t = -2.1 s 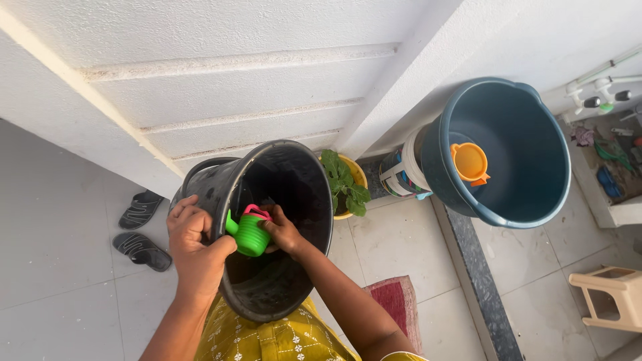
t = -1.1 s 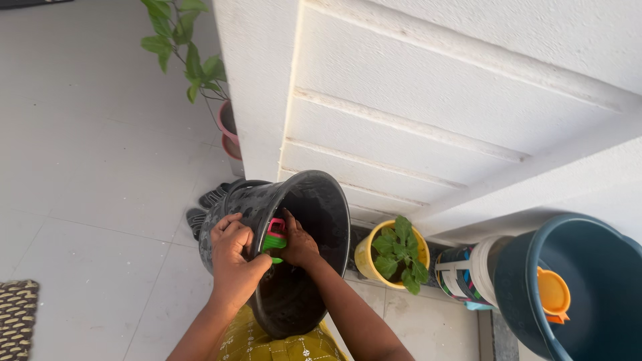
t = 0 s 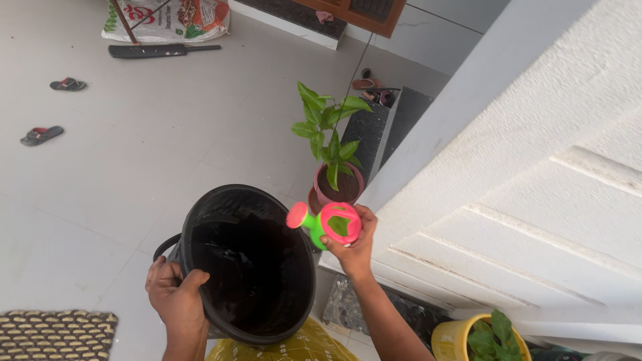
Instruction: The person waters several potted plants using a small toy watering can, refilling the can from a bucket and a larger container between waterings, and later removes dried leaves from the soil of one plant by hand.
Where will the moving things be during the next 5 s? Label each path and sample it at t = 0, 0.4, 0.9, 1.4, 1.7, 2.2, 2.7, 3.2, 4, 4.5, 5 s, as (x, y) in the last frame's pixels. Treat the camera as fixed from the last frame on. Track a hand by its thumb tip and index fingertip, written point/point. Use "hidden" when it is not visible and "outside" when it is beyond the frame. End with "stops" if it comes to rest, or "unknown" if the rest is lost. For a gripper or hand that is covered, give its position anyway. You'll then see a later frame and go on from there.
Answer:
black plastic bucket: (247, 264) (237, 174) (244, 126) (263, 94) (266, 95) (272, 96) (271, 99) (270, 87) (252, 95) (239, 82) (220, 55)
green and pink toy watering can: (335, 226) (361, 142) (368, 106) (367, 88) (374, 77) (382, 68) (383, 90) (377, 109) (374, 91) (385, 105) (393, 111)
left hand: (203, 269)/(186, 285) (203, 177)/(185, 182) (220, 116)/(205, 116) (245, 88)/(228, 84) (249, 87)/(233, 82) (259, 88)/(243, 81) (255, 89)/(240, 86) (250, 81)/(235, 76) (227, 87)/(213, 83) (208, 75)/(192, 69) (191, 48)/(174, 39)
right hand: (321, 239)/(352, 208) (342, 148)/(383, 137) (352, 113)/(394, 91) (353, 97)/(392, 71) (359, 84)/(397, 59) (368, 81)/(401, 46) (376, 106)/(402, 65) (371, 122)/(397, 87) (369, 104)/(389, 66) (373, 116)/(401, 92) (388, 105)/(417, 112)

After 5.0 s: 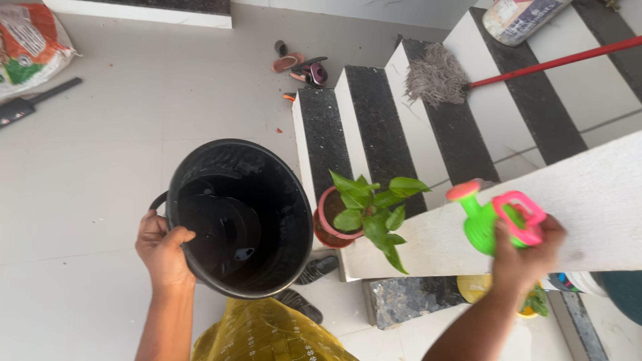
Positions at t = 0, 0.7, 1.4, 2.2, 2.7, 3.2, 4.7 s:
black plastic bucket: (239, 219) (237, 195) (284, 98) (281, 92) (277, 102) (284, 123) (288, 136)
green and pink toy watering can: (502, 223) (238, 206) (261, 146) (292, 104) (304, 126) (325, 162) (339, 213)
left hand: (190, 230)/(171, 241) (192, 214)/(171, 210) (258, 108)/(248, 99) (259, 82)/(246, 76) (260, 90)/(248, 82) (262, 113)/(252, 105) (266, 133)/(258, 124)
right hand: (498, 221)/(532, 220) (243, 194)/(249, 180) (262, 125)/(267, 130) (283, 115)/(306, 100) (292, 128)/(329, 127) (312, 158)/(336, 165) (353, 211)/(344, 231)

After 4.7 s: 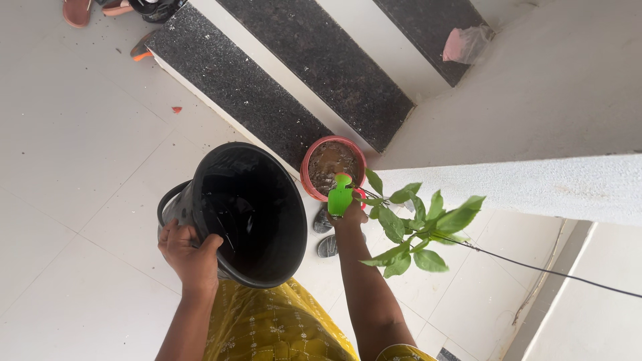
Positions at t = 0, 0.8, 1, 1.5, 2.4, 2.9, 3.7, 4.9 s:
black plastic bucket: (244, 215) (233, 197) (234, 198) (237, 211) (233, 227) (265, 243) (278, 294) (111, 161)
green and pink toy watering can: (342, 198) (352, 175) (356, 171) (365, 169) (333, 205) (262, 231) (252, 228) (147, 165)
left hand: (217, 237)/(199, 245) (206, 222)/(187, 226) (206, 222)/(188, 227) (208, 234)/(189, 241) (188, 255)/(166, 272) (211, 280)/(192, 300) (241, 321)/(222, 335) (39, 200)/outside
right hand: (357, 190)/(358, 208) (369, 174)/(352, 175) (365, 172)/(353, 172) (373, 168)/(356, 164) (323, 222)/(346, 205) (279, 229)/(283, 207) (249, 258)/(258, 193) (144, 173)/(160, 156)

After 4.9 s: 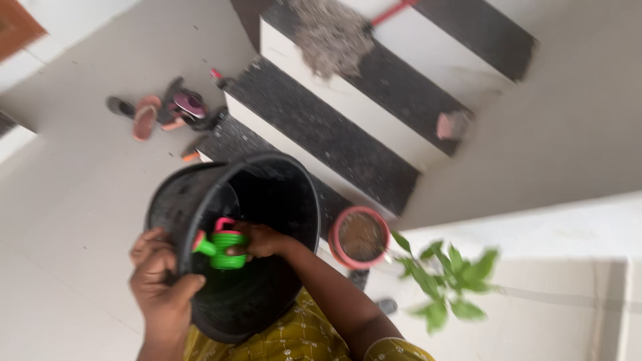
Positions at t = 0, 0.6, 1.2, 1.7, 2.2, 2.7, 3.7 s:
black plastic bucket: (241, 244) (159, 80) outside outside outside outside outside
green and pink toy watering can: (227, 247) (152, 49) (19, 21) outside outside outside outside
left hand: (200, 274)/(176, 278) (105, 103)/(83, 101) outside outside outside outside outside
right hand: (228, 253)/(233, 239) (170, 72)/(164, 54) (24, 38)/(35, 18) outside outside outside outside

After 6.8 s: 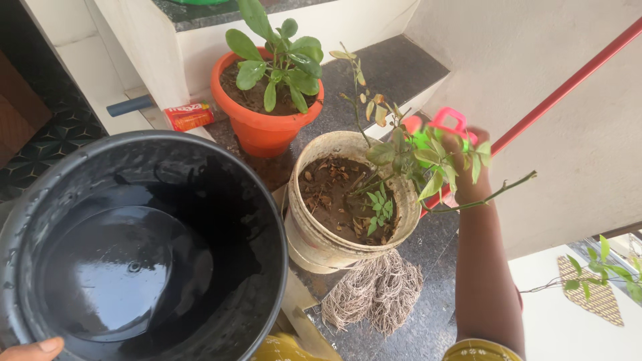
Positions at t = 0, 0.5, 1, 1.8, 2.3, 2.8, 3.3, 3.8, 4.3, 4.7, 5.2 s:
black plastic bucket: hidden (125, 244) (70, 231) (167, 99) (260, 75) (297, 74) (312, 77) (320, 83) (332, 87) (339, 90) (346, 85)
green and pink toy watering can: (441, 138) (506, 214) (310, 289) (330, 197) (330, 190) (336, 184) stops
right hand: (446, 139)/(464, 130) (519, 231)/(531, 193) (321, 328)/(334, 239) (327, 220)/(350, 163) (329, 211)/(345, 157) (333, 205)/(350, 151) (334, 206)/(353, 150) stops

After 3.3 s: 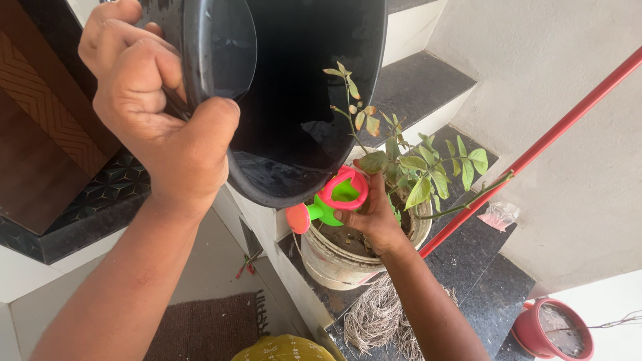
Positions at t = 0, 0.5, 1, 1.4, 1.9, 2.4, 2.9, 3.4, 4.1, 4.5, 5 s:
black plastic bucket: (276, 88) (281, 93) (292, 95) (298, 98) (304, 92) (271, 52) outside (439, 9) (393, 72) (394, 73) (369, 68)
green and pink toy watering can: (339, 196) (340, 197) (338, 196) (339, 196) (340, 195) (337, 195) (330, 199) (332, 198) (339, 199) (347, 195) (377, 228)
left hand: (212, 99)/(182, 119) (219, 103)/(186, 124) (228, 110)/(195, 128) (235, 118)/(198, 131) (247, 115)/(210, 132) (194, 28)/(168, 38) outside outside (353, 29)/(349, 39) (366, 49)/(348, 58) (359, 72)/(345, 73)
right hand: (335, 215)/(356, 161) (334, 216)/(357, 161) (334, 218)/(358, 160) (335, 218)/(363, 157) (333, 215)/(359, 159) (334, 211)/(352, 168) (322, 219)/(341, 176) (321, 219)/(353, 178) (325, 223)/(363, 183) (329, 212)/(374, 183) (356, 235)/(404, 228)

